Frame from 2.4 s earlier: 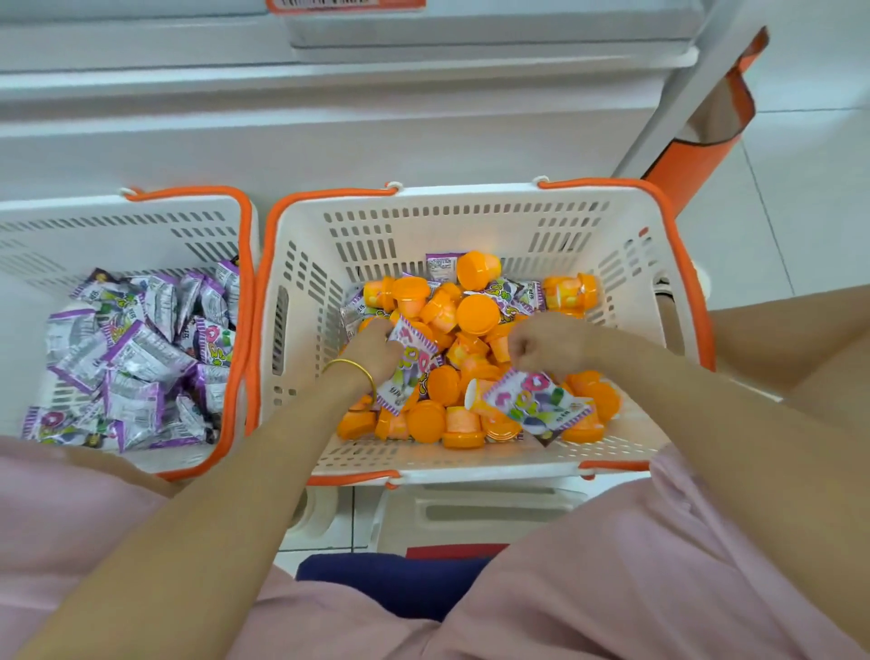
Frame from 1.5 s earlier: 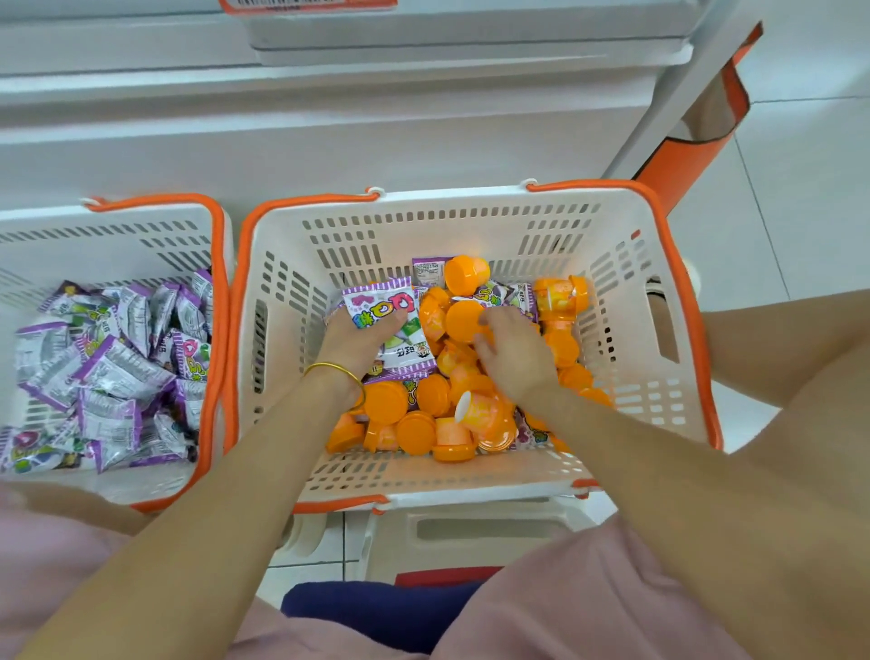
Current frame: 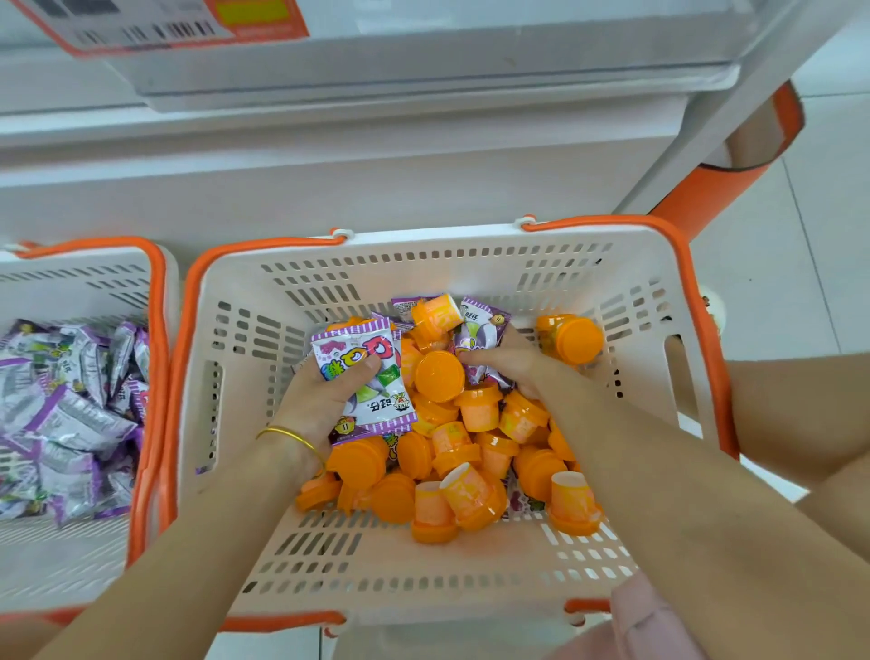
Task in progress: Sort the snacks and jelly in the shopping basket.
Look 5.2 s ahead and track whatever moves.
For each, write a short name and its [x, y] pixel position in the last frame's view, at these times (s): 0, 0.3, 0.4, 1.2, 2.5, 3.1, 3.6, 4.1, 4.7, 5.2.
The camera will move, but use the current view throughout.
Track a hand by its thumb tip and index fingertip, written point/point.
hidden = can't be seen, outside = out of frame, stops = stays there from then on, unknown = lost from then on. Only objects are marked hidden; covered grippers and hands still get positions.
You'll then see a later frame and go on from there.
purple candy packets: [362, 377] [348, 382] [342, 386] [106, 385] hidden hidden hidden hidden hidden hidden
purple candy packets: [478, 336] [485, 343] [494, 346] [233, 292] [57, 409] stops
purple candy packet: hidden hidden hidden hidden [317, 343] [317, 343] [317, 343] [309, 346] [308, 347] [268, 332]
purple candy packets: [409, 308] [409, 308] [409, 308] [409, 308] [409, 308] [409, 308] [409, 308] [390, 327] [379, 337] [310, 331]
left hand: [378, 357]/[378, 358] [362, 361]/[358, 362] [357, 363]/[355, 364] [64, 351]/[140, 314] [255, 366]/[229, 314] [326, 387]/[310, 342] [313, 366]/[307, 333] [296, 357]/[285, 325] [303, 356]/[286, 322] [263, 337]/[255, 326]
right hand: [454, 360]/[466, 329] [465, 370]/[468, 338] [479, 368]/[476, 341] [91, 404]/[106, 331] [333, 365]/[324, 334] [390, 405]/[394, 374] [416, 321]/[435, 295] [375, 344]/[398, 312] [378, 338]/[392, 325] [285, 335]/[304, 289]

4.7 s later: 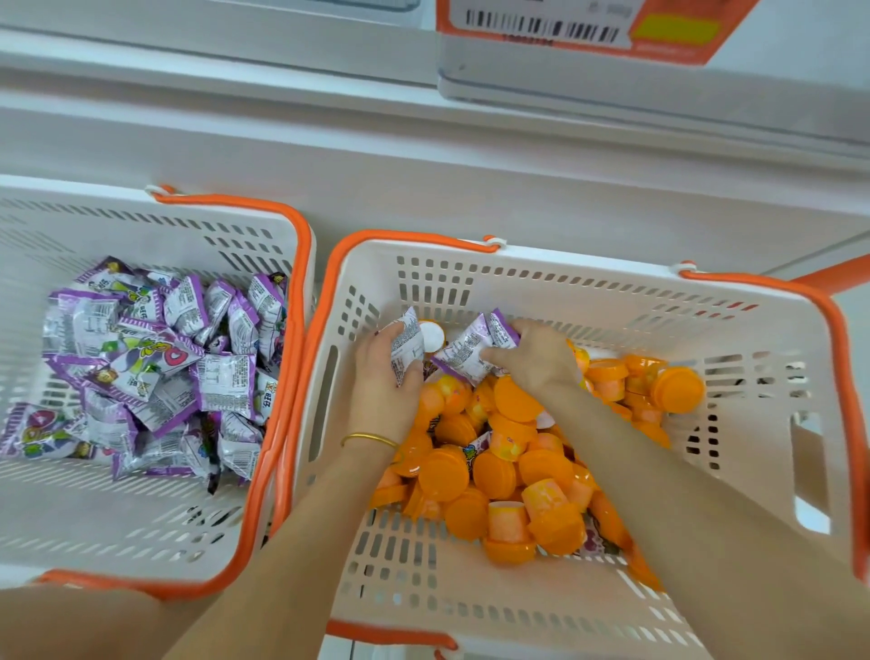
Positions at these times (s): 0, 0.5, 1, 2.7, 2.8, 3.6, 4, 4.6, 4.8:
purple candy packet: [406, 344] [404, 329] [120, 300] hidden hidden hidden hidden hidden hidden
purple candy packets: [474, 347] [445, 346] [129, 299] [149, 345] stops
purple candy packets: hidden hidden hidden [432, 355] [433, 358] [426, 355] [436, 337] [326, 262] [206, 253]
left hand: [416, 356]/[400, 317] [426, 340]/[416, 326] [167, 302]/[74, 302] [442, 373]/[437, 332] [440, 382]/[425, 332] [423, 354]/[408, 340] [442, 365]/[413, 329] [250, 320]/[229, 322] [242, 336]/[185, 325]
right hand: [482, 350]/[494, 338] [447, 341]/[467, 296] [474, 329]/[490, 309] [512, 439]/[511, 424] [525, 413]/[524, 402] [515, 396]/[514, 406] [537, 359]/[530, 351] [480, 346]/[472, 347] [498, 351]/[494, 358]

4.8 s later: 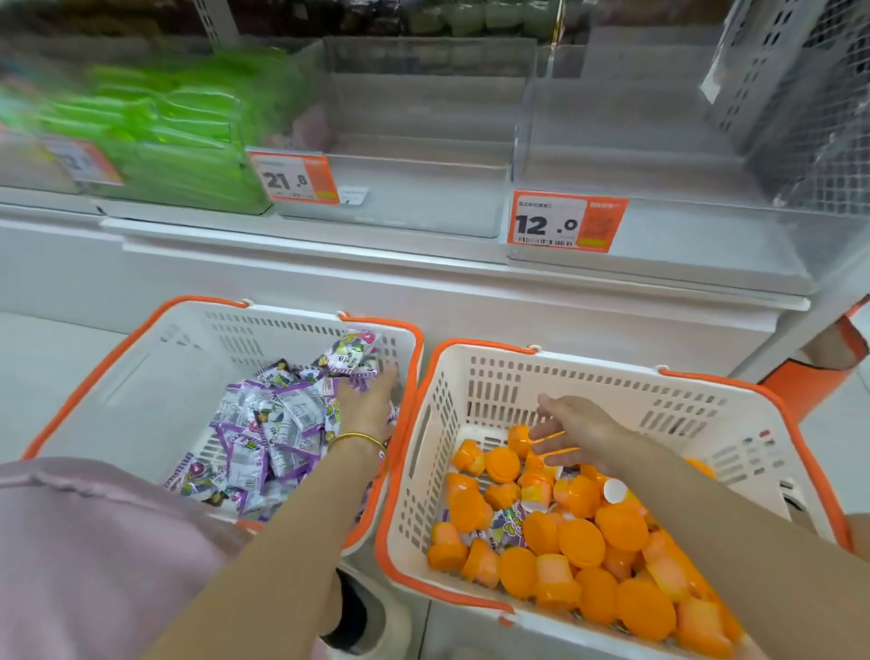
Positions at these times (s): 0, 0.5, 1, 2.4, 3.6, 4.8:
purple candy packets: [349, 357] [323, 383] stops
purple candy packets: [506, 527] [506, 527] [506, 527] [483, 439] [500, 470] [478, 455]
left hand: [405, 364]/[363, 371] [494, 475]/[496, 455] [511, 512]/[516, 493] [468, 421]/[472, 423] [518, 450]/[495, 433] [489, 414]/[474, 409]
right hand: [538, 396]/[536, 412] [578, 455]/[576, 461] [562, 466]/[543, 452] [540, 475]/[532, 467] [525, 433]/[533, 457] [523, 425]/[519, 437]

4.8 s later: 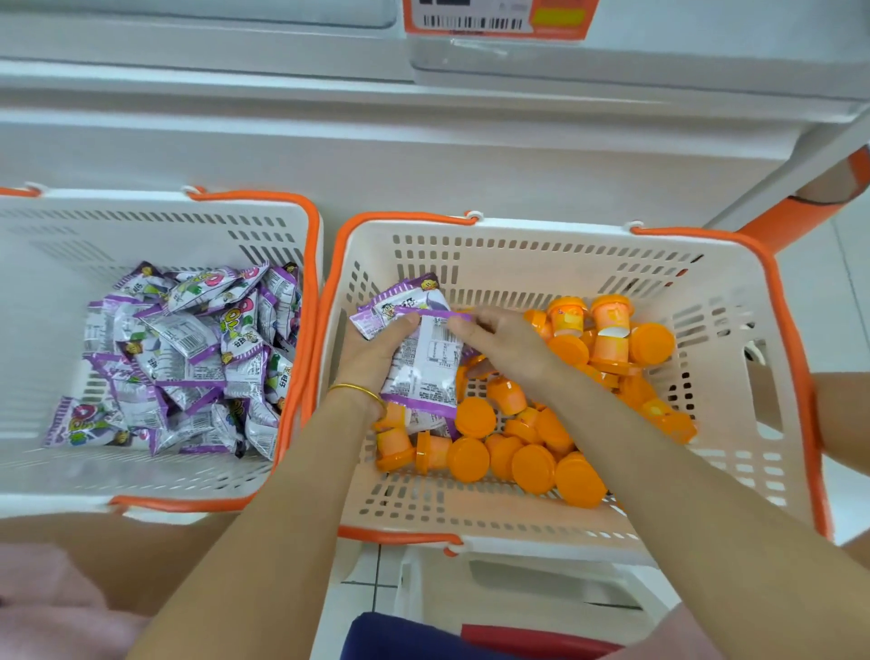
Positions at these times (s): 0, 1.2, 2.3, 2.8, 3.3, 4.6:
purple candy packets: [416, 348] [278, 253] [193, 367] stops
purple candy packets: hidden hidden hidden hidden [625, 386] [563, 382]
left hand: [419, 311]/[402, 302] [216, 221]/[169, 277] [482, 343]/[483, 317] [504, 354]/[505, 335] [536, 338]/[532, 318] [531, 359]/[528, 333]
right hand: [463, 317]/[459, 332] [332, 242]/[311, 223] [493, 370]/[495, 349] [624, 376]/[647, 370] [535, 371]/[561, 332] [571, 387]/[580, 372]

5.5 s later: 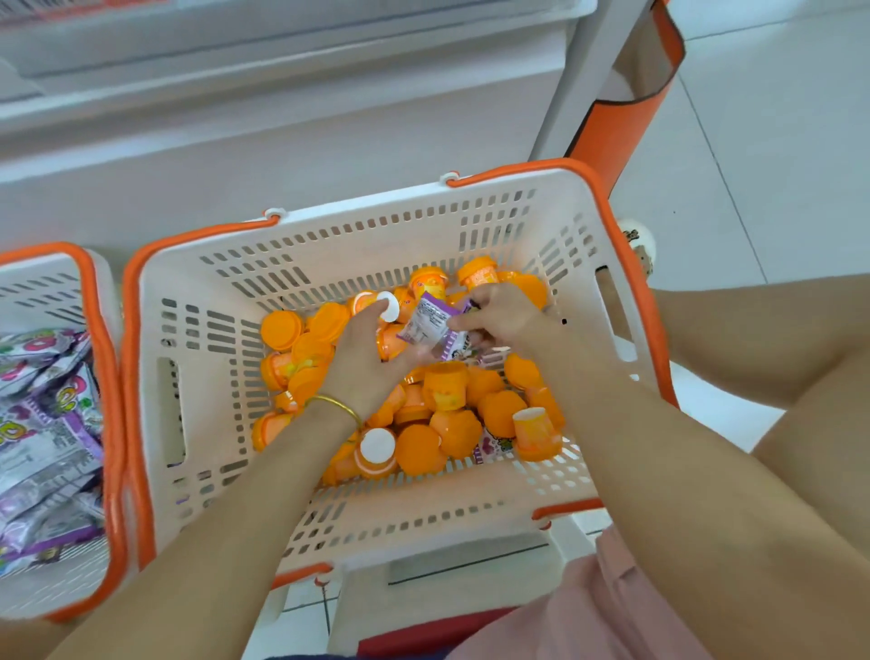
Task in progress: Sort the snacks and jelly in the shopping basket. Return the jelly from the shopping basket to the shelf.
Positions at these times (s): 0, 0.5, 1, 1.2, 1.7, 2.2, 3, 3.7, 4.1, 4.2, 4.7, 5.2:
purple candy packets: [442, 331] [406, 348] [410, 343] [409, 339] [385, 339] [337, 329] outside [5, 431] [5, 431] [5, 431] [5, 431] hidden
purple candy packets: [489, 446] [489, 446] [489, 446] [489, 446] [499, 423] [402, 332] outside [21, 363] stops
left hand: [420, 346]/[389, 300] [423, 359]/[393, 328] [426, 351]/[394, 319] [425, 350]/[394, 318] [398, 349]/[368, 322] [334, 331]/[303, 323] outside [183, 379]/[114, 336] [183, 382]/[113, 341] [183, 382]/[112, 340] [186, 371]/[115, 325] outside

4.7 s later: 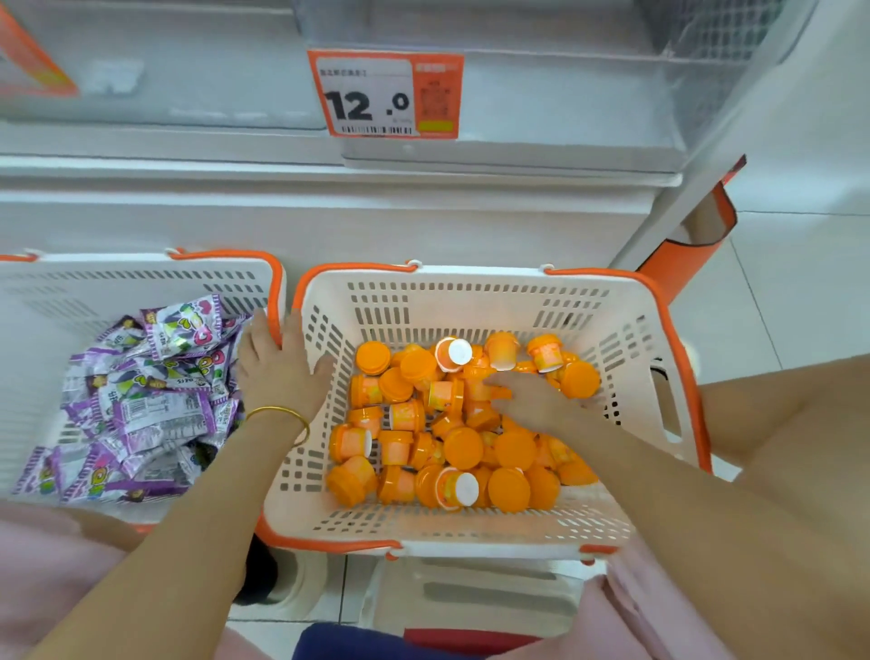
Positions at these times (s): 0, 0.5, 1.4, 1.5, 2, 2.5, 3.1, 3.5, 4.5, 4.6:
orange jelly cup: [419, 365] [419, 365] [419, 365] [419, 365] [421, 351] [382, 298] [360, 224] [334, 106] outside outside
orange jelly cup: [454, 354] [454, 354] [454, 354] [454, 354] [448, 343] [450, 304] [455, 244] [451, 197] [433, 10] [440, 10]
left hand: [321, 354]/[286, 307] [281, 140]/[237, 19] [377, 272]/[412, 242] [372, 295]/[398, 278] [375, 309]/[380, 301] [403, 297]/[418, 291] [384, 213]/[400, 219] [389, 142]/[384, 150] outside outside
right hand: [488, 402]/[479, 379] [510, 96]/[511, 42] [456, 345]/[448, 312] [432, 368]/[428, 325] [407, 363]/[427, 332] [407, 334]/[404, 278] [439, 260]/[446, 178] [365, 221]/[364, 95] [391, 21]/outside [421, 22]/outside

